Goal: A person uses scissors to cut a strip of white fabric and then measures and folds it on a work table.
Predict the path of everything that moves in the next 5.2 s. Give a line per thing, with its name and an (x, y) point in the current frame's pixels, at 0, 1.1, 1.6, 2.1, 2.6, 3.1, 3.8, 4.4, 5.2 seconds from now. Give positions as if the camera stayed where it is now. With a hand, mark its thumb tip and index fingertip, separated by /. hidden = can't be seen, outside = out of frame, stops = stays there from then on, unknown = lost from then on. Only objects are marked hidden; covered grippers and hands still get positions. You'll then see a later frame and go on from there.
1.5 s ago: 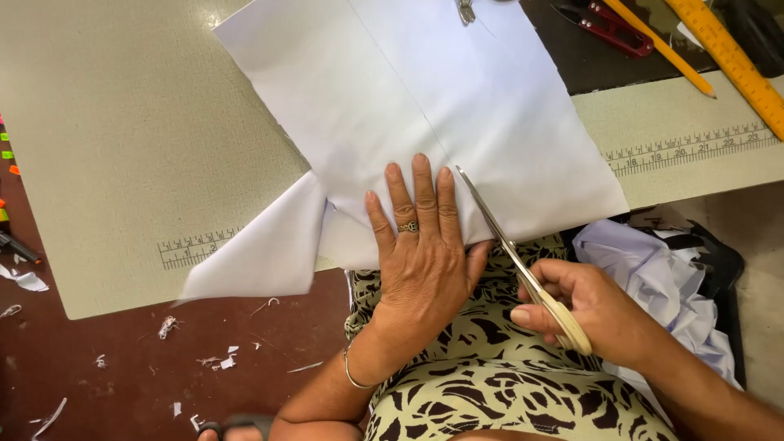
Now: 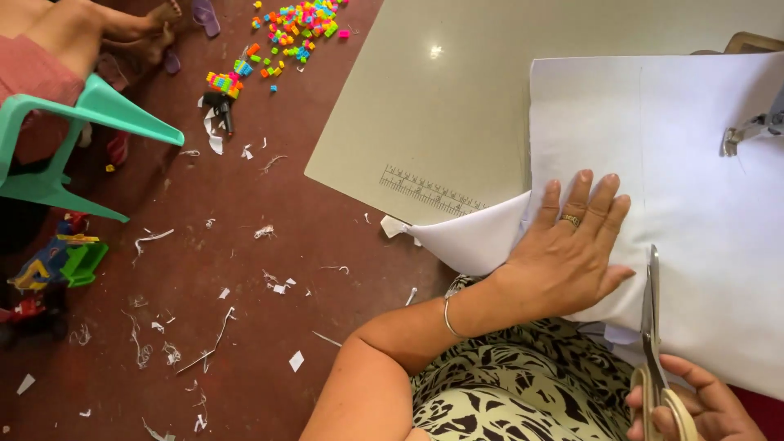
cream-handled scissors: (654, 367) (659, 367) (660, 370) (655, 372) (649, 359) (648, 354) (642, 364) (646, 350) (646, 351)
white fabric sheet: (662, 208) (649, 206) (655, 210) (643, 207) (635, 207) stops
left hand: (631, 273)/(622, 198) (632, 279)/(641, 215) (636, 283)/(643, 217) (625, 269)/(617, 196) (631, 269)/(620, 196) (630, 270)/(620, 196) (630, 273)/(617, 198) (630, 282)/(618, 205) (628, 297)/(619, 220)
right hand: (654, 411)/(657, 361) (671, 422)/(666, 370) (676, 435)/(665, 366) (649, 412)/(649, 356) (639, 401)/(645, 347) (637, 395)/(641, 346) (623, 403)/(635, 357) (633, 389)/(637, 344) (634, 386)/(636, 348)

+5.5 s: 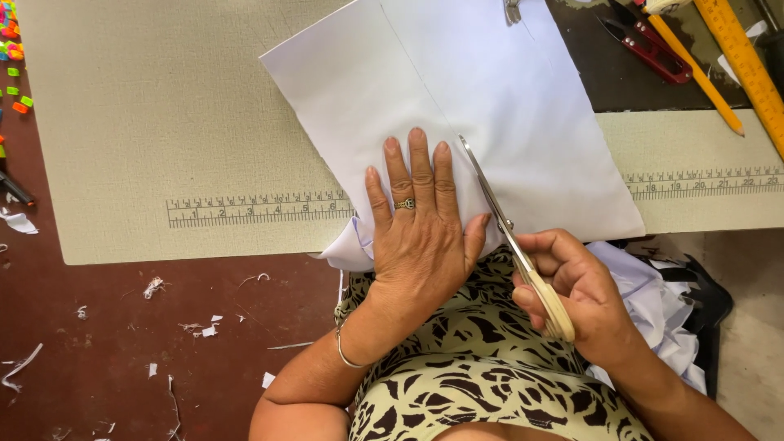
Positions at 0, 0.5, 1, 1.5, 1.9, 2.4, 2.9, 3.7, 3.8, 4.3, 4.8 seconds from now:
cream-handled scissors: (518, 250) (518, 256) (522, 265) (515, 258) (513, 257) (518, 266) (513, 251) (513, 254) (514, 255) (508, 244) (502, 236)
left hand: (487, 213)/(443, 143) (479, 209)/(441, 139) (461, 184)/(425, 114) (465, 185)/(423, 114) (462, 184)/(422, 113) (462, 185)/(422, 115) (470, 191)/(425, 120) (467, 191)/(422, 121) stops
right hand: (518, 291)/(511, 250) (516, 304)/(510, 254) (523, 307)/(514, 264) (515, 307)/(508, 261) (512, 305)/(504, 257) (517, 315)/(509, 264) (510, 296)/(504, 251) (511, 303)/(504, 254) (511, 304)/(506, 256) (508, 287)/(501, 245) (499, 281)/(494, 235)

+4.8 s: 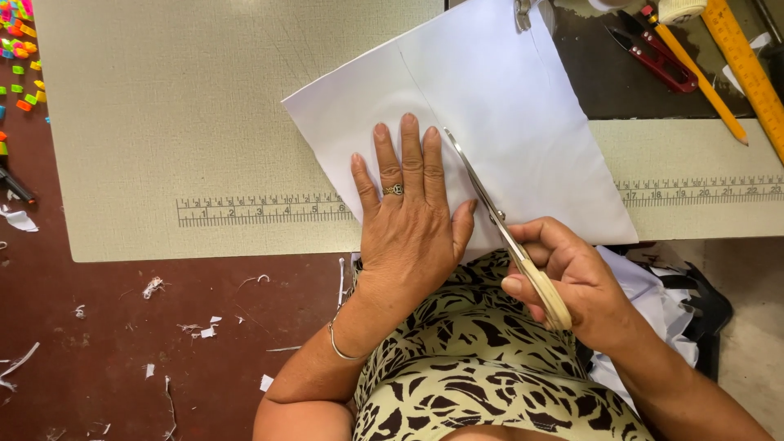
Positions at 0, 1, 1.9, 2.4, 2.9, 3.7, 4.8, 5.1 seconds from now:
cream-handled scissors: (510, 240) (502, 224) (487, 210) (484, 205) (475, 193) (470, 178) (472, 163) (464, 147)
white fabric sheet: (466, 138) (473, 139) (481, 138) (490, 135) (485, 137) (484, 133) (494, 123) (490, 114)
right hand: (507, 285)/(501, 240) (497, 263)/(488, 225) (480, 244)/(473, 212) (476, 234)/(471, 207) (466, 223)/(462, 200) (461, 208)/(460, 185) (463, 196)/(464, 170) (460, 181)/(457, 154)

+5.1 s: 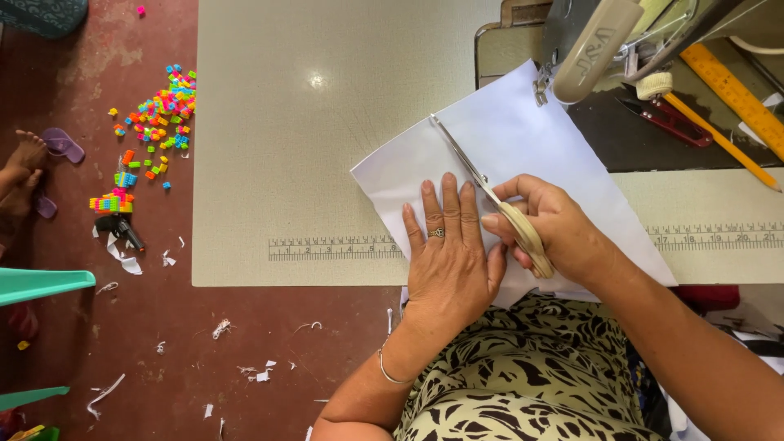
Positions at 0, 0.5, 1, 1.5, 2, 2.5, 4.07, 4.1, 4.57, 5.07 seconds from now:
cream-handled scissors: (494, 198) (491, 194) (483, 177) (482, 179) (471, 162) (472, 168) (525, 149) stops
white fabric sheet: (514, 172) (515, 169) (516, 175) (514, 174) (514, 179) (515, 179) (522, 205) stops
large white fabric offcut: hidden hidden hidden hidden hidden hidden (529, 282) (544, 253) outside (736, 393)
left hand: (502, 248)/(465, 188) (504, 248)/(466, 188) (504, 246)/(466, 187) (502, 248)/(467, 187) (503, 252)/(465, 186) (503, 252)/(465, 190) outside outside outside (489, 296)/(478, 285)
right hand: (490, 226)/(489, 205) (489, 224)/(487, 199) (475, 197)/(476, 183) (476, 208)/(477, 185) (464, 183)/(468, 170) (468, 199)/(468, 173) (650, 404)/(639, 398) (664, 397)/(650, 389) outside outside

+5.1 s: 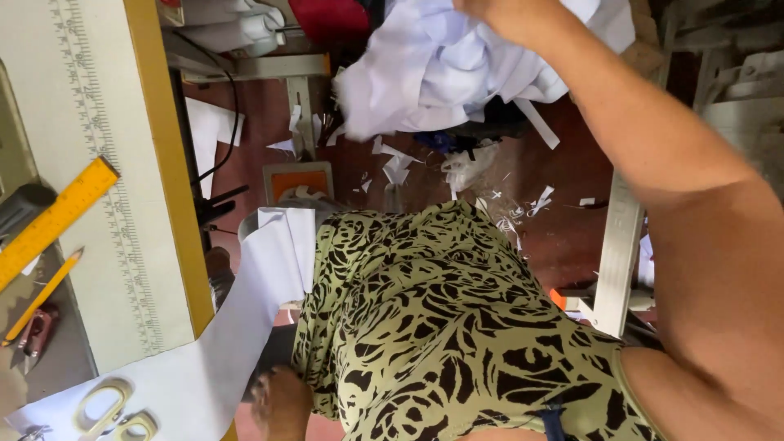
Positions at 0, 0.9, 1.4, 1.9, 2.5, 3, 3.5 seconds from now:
narrow white fabric strip: (537, 123) (523, 102) (563, 26) (284, 396) outside outside outside
left hand: (289, 376)/(283, 380) (298, 334)/(298, 349) (295, 339)/(292, 359) (303, 352)/(287, 364) (279, 426)/(289, 409) outside outside
right hand: (461, 18)/outside (563, 111)/(545, 93) (632, 2)/(600, 6) (239, 414)/(244, 415) outside outside outside

